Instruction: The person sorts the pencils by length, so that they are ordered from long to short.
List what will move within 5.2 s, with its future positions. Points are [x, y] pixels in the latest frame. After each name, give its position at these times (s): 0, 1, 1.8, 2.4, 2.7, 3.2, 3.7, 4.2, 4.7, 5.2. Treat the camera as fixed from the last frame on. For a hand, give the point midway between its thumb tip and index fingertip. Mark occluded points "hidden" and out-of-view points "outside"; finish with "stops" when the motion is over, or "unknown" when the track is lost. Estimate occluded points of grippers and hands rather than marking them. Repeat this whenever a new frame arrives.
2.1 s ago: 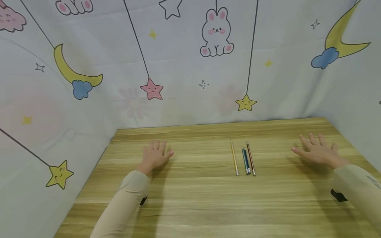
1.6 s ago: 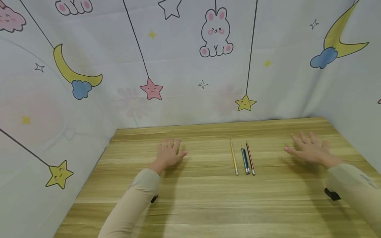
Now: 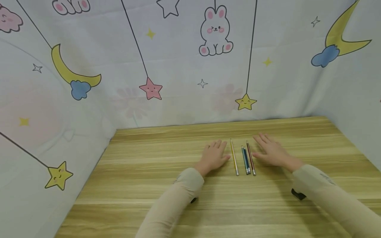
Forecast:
yellow pencil: [235, 157] [235, 157] [234, 157] [233, 157] [233, 157] [233, 157] [230, 155] [224, 156] [211, 158] [201, 164]
red striped pencil: [251, 158] [251, 158] [251, 158] [252, 158] [253, 158] [254, 157] [251, 154] [243, 156] [234, 159] [227, 164]
left hand: [224, 148] [229, 148] [231, 151] [230, 154] [230, 154] [231, 153] [228, 150] [221, 151] [209, 153] [199, 159]
right hand: [249, 144] [246, 146] [244, 147] [244, 148] [245, 149] [246, 146] [243, 143] [235, 145] [227, 147] [219, 152]

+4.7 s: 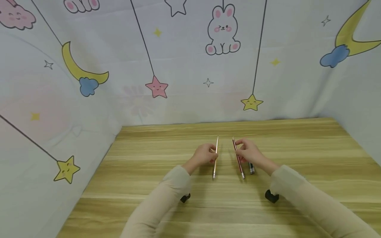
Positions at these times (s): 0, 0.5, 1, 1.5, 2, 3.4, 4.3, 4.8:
yellow pencil: [215, 157] [205, 163] [199, 167] [196, 169] stops
red striped pencil: [239, 159] [232, 164] [225, 171] [221, 173] [218, 175] [204, 172] [201, 171] [198, 173]
left hand: [214, 152] [203, 158] [197, 162] [194, 164] stops
right hand: [231, 147] [224, 152] [217, 159] [213, 162] [209, 163] [197, 164] stops

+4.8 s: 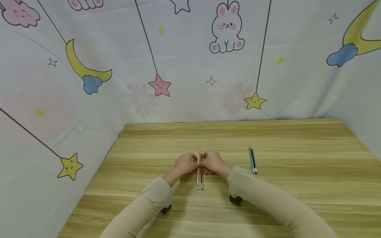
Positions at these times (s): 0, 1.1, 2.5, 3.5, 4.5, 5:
left hand: [195, 162] [198, 159] [242, 156] [248, 157] [247, 160] [246, 160]
right hand: [198, 160] [209, 161] [245, 146] [249, 150] stops

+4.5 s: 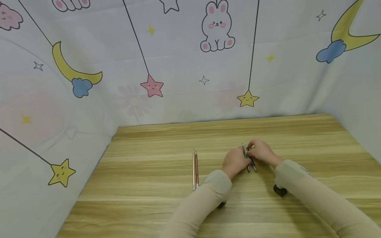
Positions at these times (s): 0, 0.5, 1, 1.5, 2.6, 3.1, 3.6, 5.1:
teal pencil: [246, 158] [245, 157] [243, 156] [237, 151] [215, 156] [209, 161] [207, 167] [204, 172]
dark blue pencil: [252, 159] [252, 159] [251, 159] [247, 154] [228, 156] [225, 159] [223, 162] [215, 167]
left hand: [242, 157] [241, 158] [240, 154] [234, 149] [212, 155] [206, 160] [205, 165] [204, 170]
right hand: [243, 150] [244, 150] [243, 149] [240, 146] [222, 147] [219, 150] [215, 154] [208, 159]

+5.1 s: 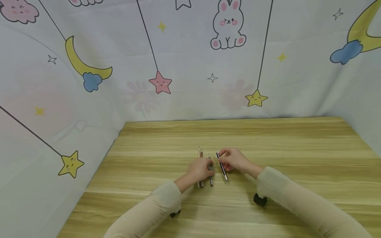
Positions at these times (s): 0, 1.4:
dark blue pencil: [221, 166] [213, 170]
right hand: [215, 158] [207, 162]

